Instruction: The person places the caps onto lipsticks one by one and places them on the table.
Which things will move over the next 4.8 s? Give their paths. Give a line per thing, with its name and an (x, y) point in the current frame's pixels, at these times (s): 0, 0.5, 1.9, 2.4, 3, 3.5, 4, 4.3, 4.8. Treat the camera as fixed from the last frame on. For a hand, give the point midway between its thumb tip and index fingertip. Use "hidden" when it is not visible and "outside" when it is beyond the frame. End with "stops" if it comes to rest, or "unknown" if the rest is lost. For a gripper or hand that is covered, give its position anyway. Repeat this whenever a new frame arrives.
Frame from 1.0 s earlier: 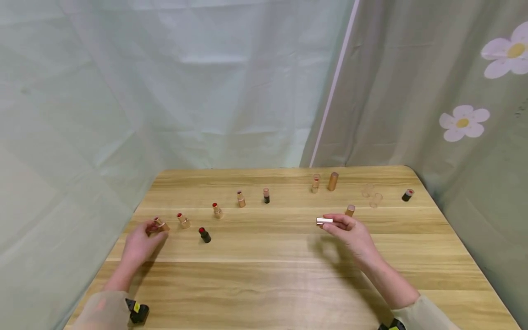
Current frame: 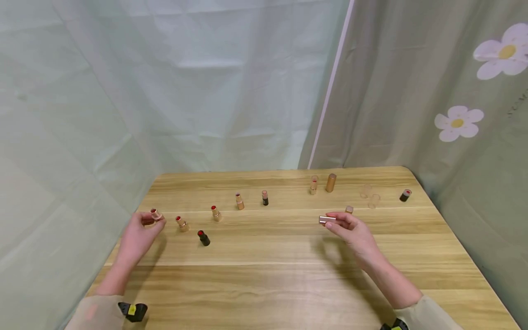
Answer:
rose-gold lipstick body: (157, 215) (183, 204) (281, 225) (284, 227) (286, 231) (297, 233) (298, 230) (301, 226) (300, 204)
rose-gold lipstick cap: (328, 220) (330, 218) (311, 222) (306, 226) (300, 227) (301, 226) (301, 224) (302, 219) (301, 197)
left hand: (150, 220) (176, 211) (271, 230) (276, 231) (279, 234) (290, 236) (291, 231) (293, 227) (291, 206)
right hand: (319, 221) (322, 219) (303, 223) (298, 226) (294, 226) (298, 221) (344, 217) (355, 222) (358, 224)

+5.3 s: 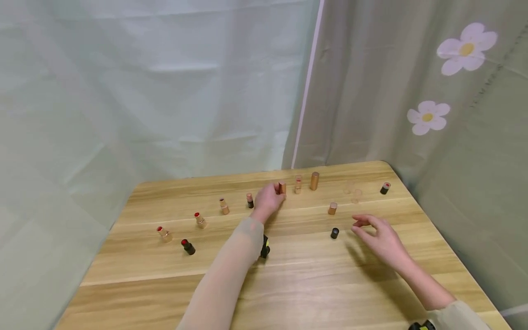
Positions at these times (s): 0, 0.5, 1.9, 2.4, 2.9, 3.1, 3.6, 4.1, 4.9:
left hand: (274, 194) (272, 184) (258, 223) (259, 258) (256, 262) (255, 262) (252, 258) (241, 244) (219, 218)
right hand: (345, 223) (349, 225) (332, 211) (323, 206) (322, 207) (323, 209) (323, 210) (322, 210) (318, 209)

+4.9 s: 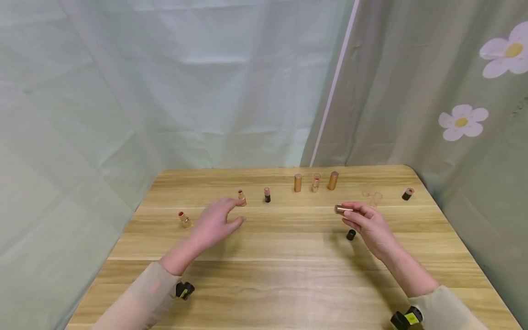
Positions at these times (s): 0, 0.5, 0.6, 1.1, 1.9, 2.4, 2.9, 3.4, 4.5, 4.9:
rose-gold lipstick body: (242, 197) (242, 197) (242, 197) (242, 197) (271, 216) (277, 236) (277, 238) (274, 232) (279, 226) (286, 222)
rose-gold lipstick cap: (343, 210) (343, 210) (343, 210) (345, 211) (345, 212) (344, 213) (343, 215) (343, 215) (328, 221) (319, 220)
left hand: (236, 210) (232, 192) (234, 195) (234, 201) (262, 222) (268, 241) (270, 244) (265, 238) (269, 228) (276, 225)
right hand: (335, 209) (336, 210) (336, 210) (337, 212) (338, 212) (336, 214) (335, 215) (335, 216) (319, 222) (310, 221)

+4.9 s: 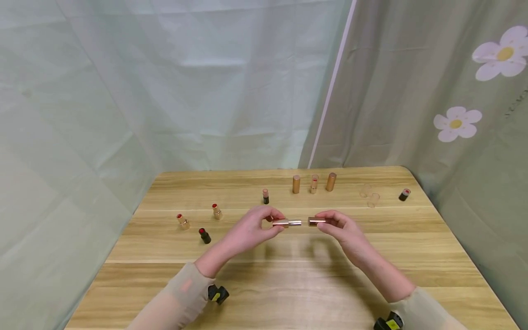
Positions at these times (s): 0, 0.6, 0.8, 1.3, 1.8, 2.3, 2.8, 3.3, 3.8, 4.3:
rose-gold lipstick body: (285, 223) (287, 224) (287, 226) (293, 227) (296, 215) (267, 183) (255, 191) (264, 187) (277, 188) (278, 188)
rose-gold lipstick cap: (317, 221) (305, 223) (303, 224) (302, 222) (300, 210) (267, 175) (254, 183) (263, 181) (276, 181) (278, 180)
left hand: (275, 226) (281, 228) (281, 229) (289, 231) (288, 217) (260, 183) (245, 188) (254, 189) (268, 186) (257, 162)
right hand: (308, 222) (297, 225) (295, 225) (295, 222) (309, 216) (334, 210) (339, 211) (345, 214) (349, 216) (371, 210)

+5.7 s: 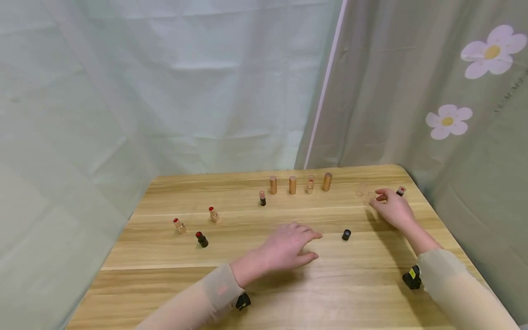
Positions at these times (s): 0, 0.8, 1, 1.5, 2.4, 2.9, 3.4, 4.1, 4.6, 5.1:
red lipstick with clear and gold base: (179, 225) (179, 225) (179, 225) (179, 225) (179, 225) (179, 225) (180, 224) (174, 218) (176, 205) (213, 210)
clear plastic lipstick cap: (370, 199) (371, 197) (370, 196) (359, 199) (342, 207) stops
left hand: (311, 246) (303, 259) (300, 256) (291, 246) (200, 198) (155, 210) (171, 228) (165, 224) (170, 212) (205, 218)
right hand: (365, 195) (364, 193) (365, 192) (353, 199) (337, 206) (335, 207) stops

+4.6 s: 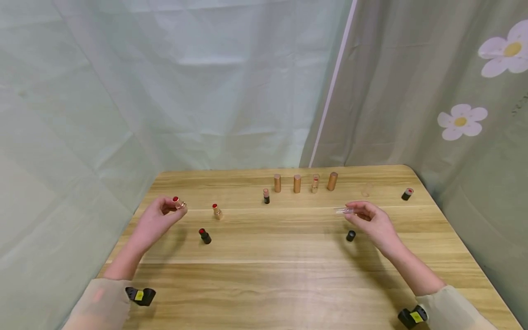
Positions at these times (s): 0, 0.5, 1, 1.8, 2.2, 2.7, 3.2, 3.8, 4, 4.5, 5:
red lipstick with clear and gold base: (179, 203) (216, 209) (254, 221) (285, 222) (291, 224) (294, 225) (296, 225) (295, 229) (296, 229) (289, 224) (253, 188)
clear plastic lipstick cap: (345, 211) (344, 212) (344, 213) (327, 218) (316, 223) (311, 224) (307, 225) (304, 227) (301, 226) (293, 219) (253, 182)
left hand: (173, 209) (208, 216) (246, 227) (272, 227) (278, 228) (281, 228) (284, 228) (284, 234) (285, 232) (279, 228) (245, 191)
right hand: (339, 210) (340, 211) (339, 213) (321, 218) (310, 223) (306, 224) (302, 225) (299, 225) (296, 222) (294, 216) (332, 205)

